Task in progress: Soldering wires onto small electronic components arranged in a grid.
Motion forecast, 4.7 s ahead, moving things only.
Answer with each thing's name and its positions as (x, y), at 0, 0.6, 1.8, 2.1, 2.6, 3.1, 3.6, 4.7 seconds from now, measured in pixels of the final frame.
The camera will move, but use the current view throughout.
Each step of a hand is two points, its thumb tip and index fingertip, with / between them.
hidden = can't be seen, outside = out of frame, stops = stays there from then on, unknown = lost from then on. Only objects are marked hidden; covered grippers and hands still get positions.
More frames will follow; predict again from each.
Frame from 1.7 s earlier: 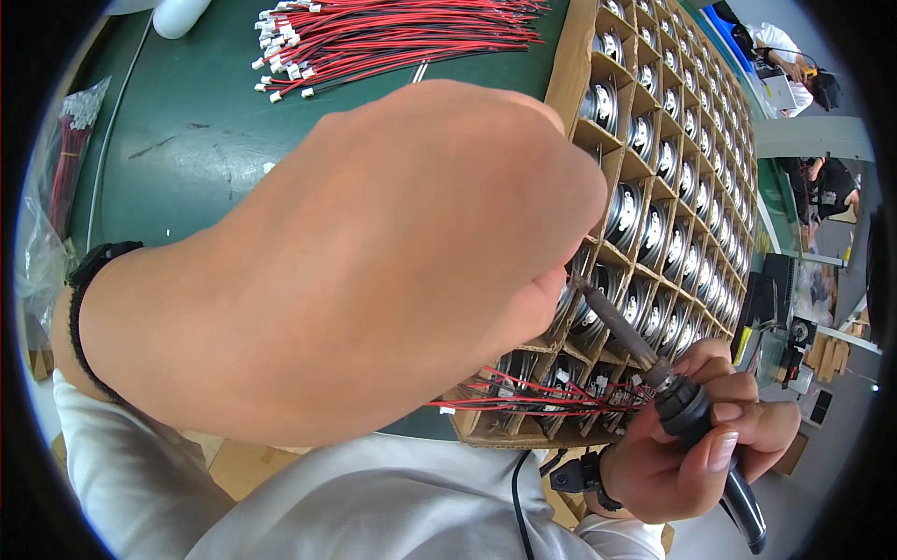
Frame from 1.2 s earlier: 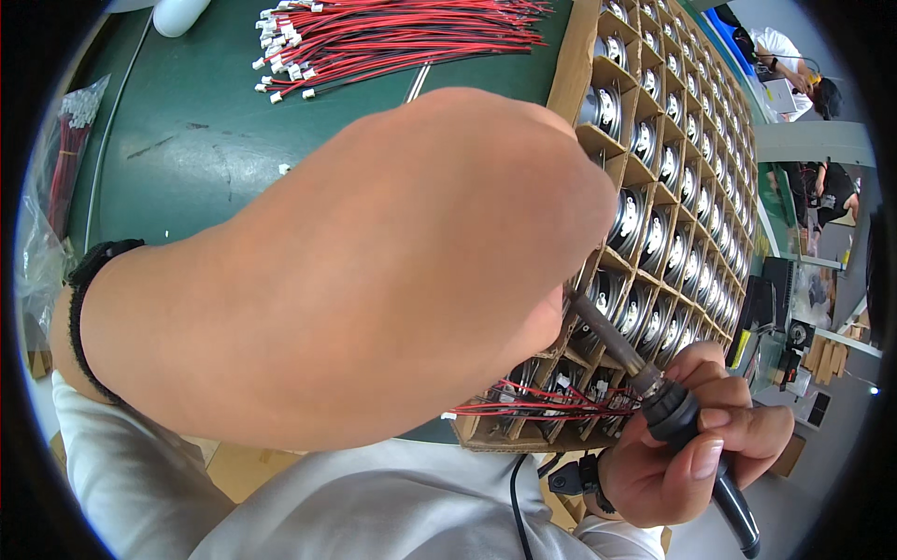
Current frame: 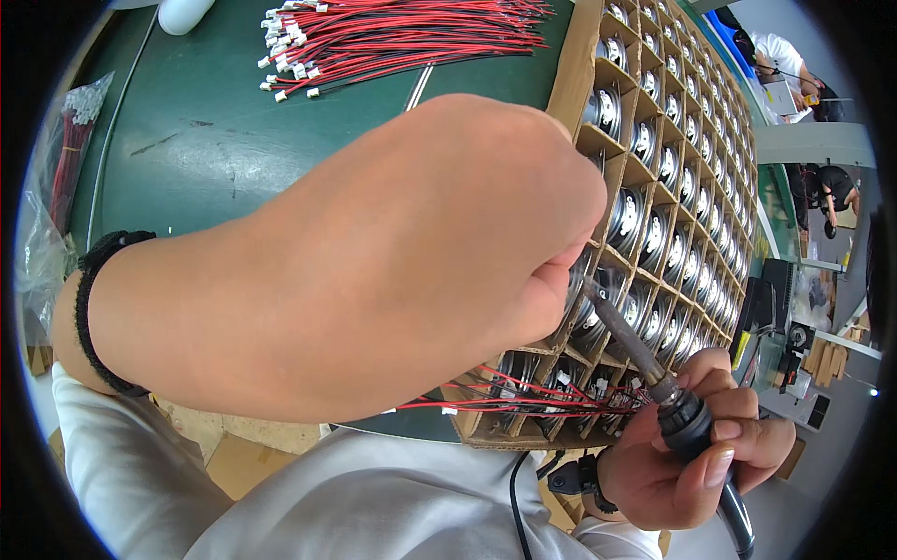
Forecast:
black soldering iron: (681, 417) (692, 410) (736, 419) (738, 407) (737, 383) (733, 403) (708, 429) (680, 410)
red and black wire with white plug: hidden hidden hidden outside outside (621, 271) (580, 318) (392, 125)
left hand: (526, 278)/(536, 275) (514, 266)/(520, 262) (346, 0)/outside outside outside (596, 243)/(593, 226) (522, 301)/(554, 295) (563, 286)/(585, 278)
right hand: (720, 461)/(733, 436) (725, 452)/(737, 432) (727, 386)/(755, 389) (748, 413)/(759, 396) (759, 405)/(755, 391) (753, 437)/(753, 422) (733, 461)/(732, 440) (701, 436)/(727, 414)

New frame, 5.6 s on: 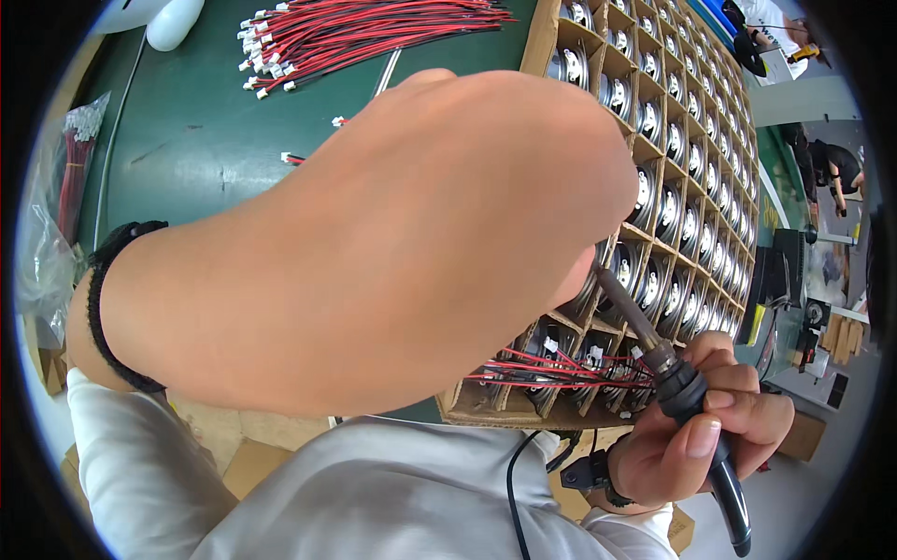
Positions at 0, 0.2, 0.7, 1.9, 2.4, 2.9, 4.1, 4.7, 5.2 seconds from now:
black soldering iron: (678, 388) (676, 391) (677, 395) (733, 377) (729, 383) (692, 406) (666, 412) (664, 413) (677, 416)
red and black wire with white plug: (342, 122) (336, 126) (337, 127) (354, 101) (361, 113) (367, 124) (350, 148) hidden hidden
left hand: (585, 260)/(584, 252) (584, 259)/(580, 253) (586, 252)/(579, 248) (549, 235)/(566, 231) (539, 249)/(559, 246) (537, 263)/(556, 258) stops
right hand: (702, 431)/(723, 409) (699, 437)/(723, 411) (694, 442)/(720, 414) (764, 424)/(764, 392) (767, 425)/(766, 392) (726, 446)/(736, 417) (689, 466)/(716, 428) (691, 468)/(712, 434) (703, 473)/(726, 432)

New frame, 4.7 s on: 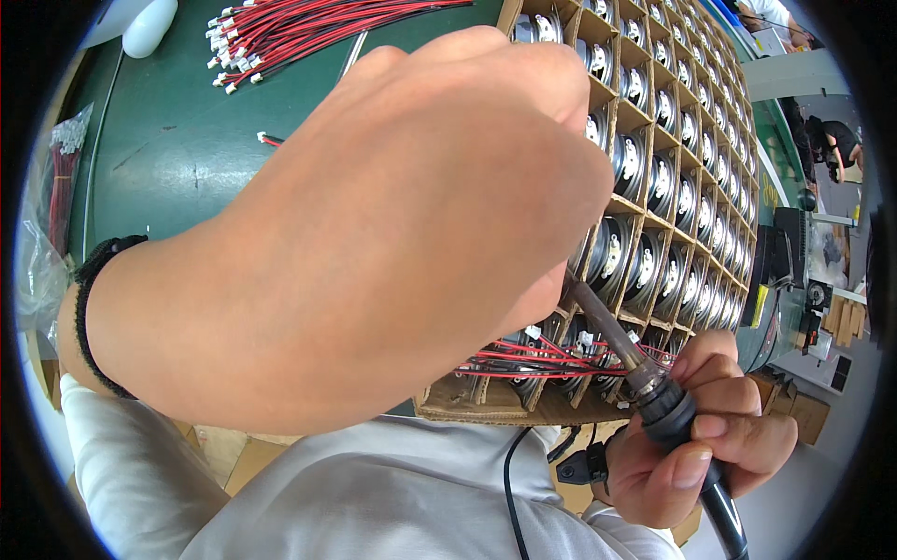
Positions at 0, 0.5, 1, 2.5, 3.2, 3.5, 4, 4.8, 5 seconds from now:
black soldering iron: (664, 406) (679, 409) (694, 402) (679, 385) (702, 381) (720, 377) (778, 334) (752, 320) (754, 315)
left hand: (509, 239)/(530, 230) (509, 239)/(528, 236) (522, 238)/(547, 231) (519, 221)/(535, 210) (529, 217)/(539, 204) (548, 240)/(566, 231) (530, 79)/(514, 75) outside outside
right hand: (694, 471)/(718, 429) (708, 475)/(733, 425) (726, 460)/(742, 426) (710, 442)/(730, 401) (737, 428)/(751, 398) (757, 427)/(760, 395) (802, 376)/(799, 340) (777, 342)/(774, 328) (775, 335)/(772, 328)

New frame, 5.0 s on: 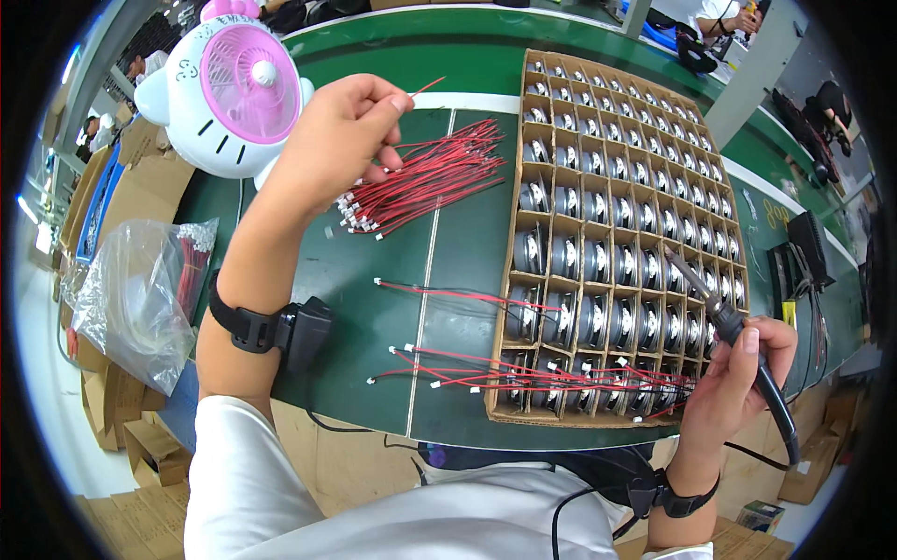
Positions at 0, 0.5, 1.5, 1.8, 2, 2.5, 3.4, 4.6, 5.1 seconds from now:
black soldering iron: (729, 323) (723, 342) (689, 380) (682, 378) (675, 381) (663, 390) (678, 397) (714, 365) (712, 362)
red and black wire with white plug: (412, 95) (512, 154) (611, 287) (612, 287) (611, 284) (612, 283) (613, 287) (598, 301) (441, 264)
left hand: (402, 102)/(403, 111) (504, 158)/(505, 153) (566, 325)/(579, 318) (561, 327)/(578, 319) (562, 328)/(577, 318) (569, 335)/(582, 328) (563, 329)/(572, 324) (566, 308)/(575, 297) (571, 309)/(578, 300)
right hand: (750, 329)/(752, 326) (747, 350)/(747, 340) (712, 381)/(728, 371) (701, 385)/(723, 371) (687, 394)/(719, 383) (665, 416)/(707, 402) (698, 418)/(718, 406) (760, 370)/(754, 364) (753, 370)/(754, 364)

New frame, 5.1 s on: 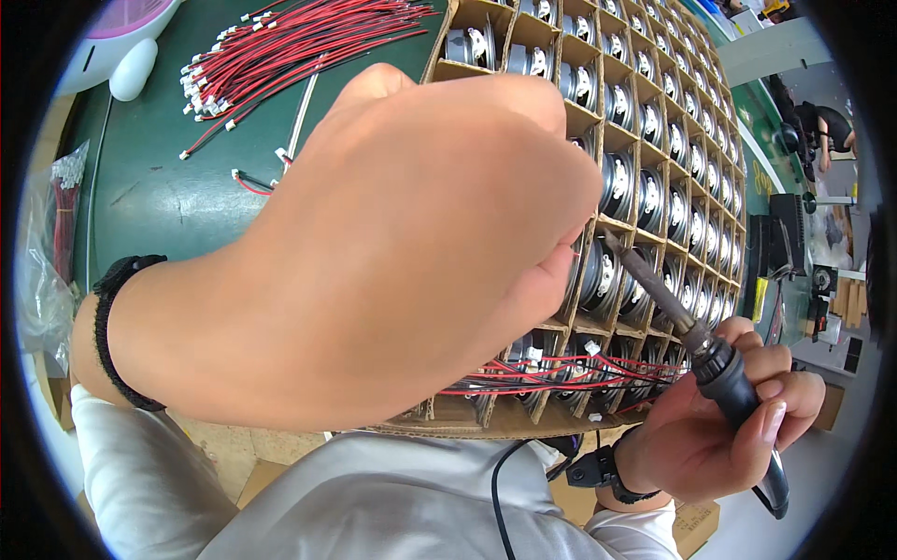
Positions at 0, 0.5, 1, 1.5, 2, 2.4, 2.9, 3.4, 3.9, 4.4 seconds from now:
black soldering iron: (719, 371) (687, 382) (682, 387) (672, 394) (721, 382) (778, 321) (776, 305) (772, 339) (757, 323) (762, 303)
red and black wire with white plug: (285, 158) (285, 165) hidden hidden hidden hidden (466, 234) stops
left hand: (523, 246)/(538, 236) (511, 254)/(532, 245) (509, 248)/(546, 243) (514, 245)/(540, 248) (494, 246)/(513, 242) (485, 253)/(509, 251) (500, 226)/(555, 160) unknown
right hand: (773, 409)/(771, 393) (745, 422)/(743, 411) (739, 429)/(741, 412) (717, 457)/(734, 421) (775, 431)/(765, 419) (812, 380)/(803, 349) (804, 359)/(793, 331) (789, 339)/(789, 330) (763, 330)/(761, 327) (777, 325)/(771, 310)

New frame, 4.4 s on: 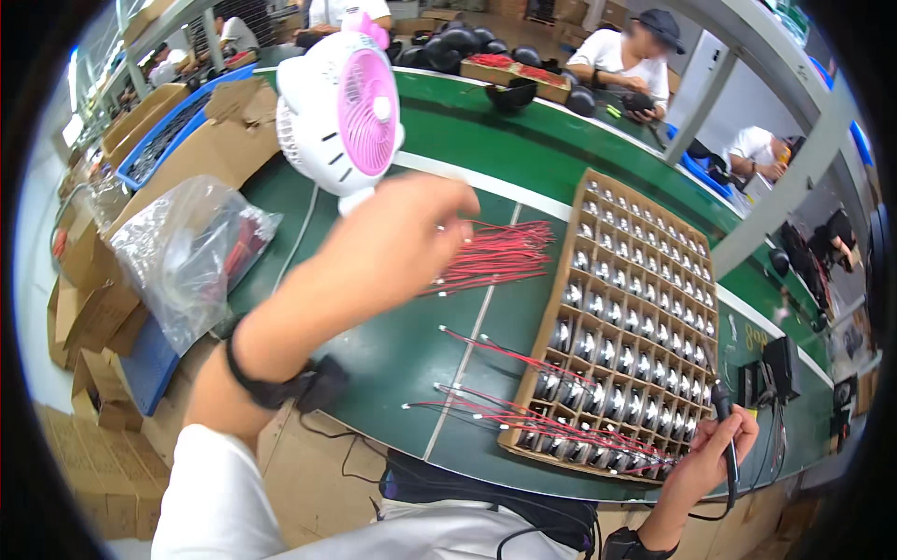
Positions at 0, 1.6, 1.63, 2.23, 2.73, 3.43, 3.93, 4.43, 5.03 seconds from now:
black soldering iron: (723, 410) (711, 413) (712, 412) (708, 434) (684, 454) (664, 454) (657, 450) (659, 453) (677, 453)
red and black wire with white plug: hidden (537, 259) (543, 260) (635, 352) (636, 373) stops
left hand: (466, 228)/(468, 215) (567, 226)/(570, 240) (574, 232)/(577, 247) (603, 388)/(612, 385) (602, 403)/(611, 398) (605, 403)/(615, 397) (587, 402)/(592, 398) stops
right hand: (735, 419)/(731, 413) (729, 436)/(729, 423) (730, 435)/(729, 422) (752, 433)/(740, 435) (724, 450)/(717, 460) (699, 466)/(699, 467) (681, 471)/(689, 466) (688, 474)/(693, 469) (711, 467)/(708, 467)

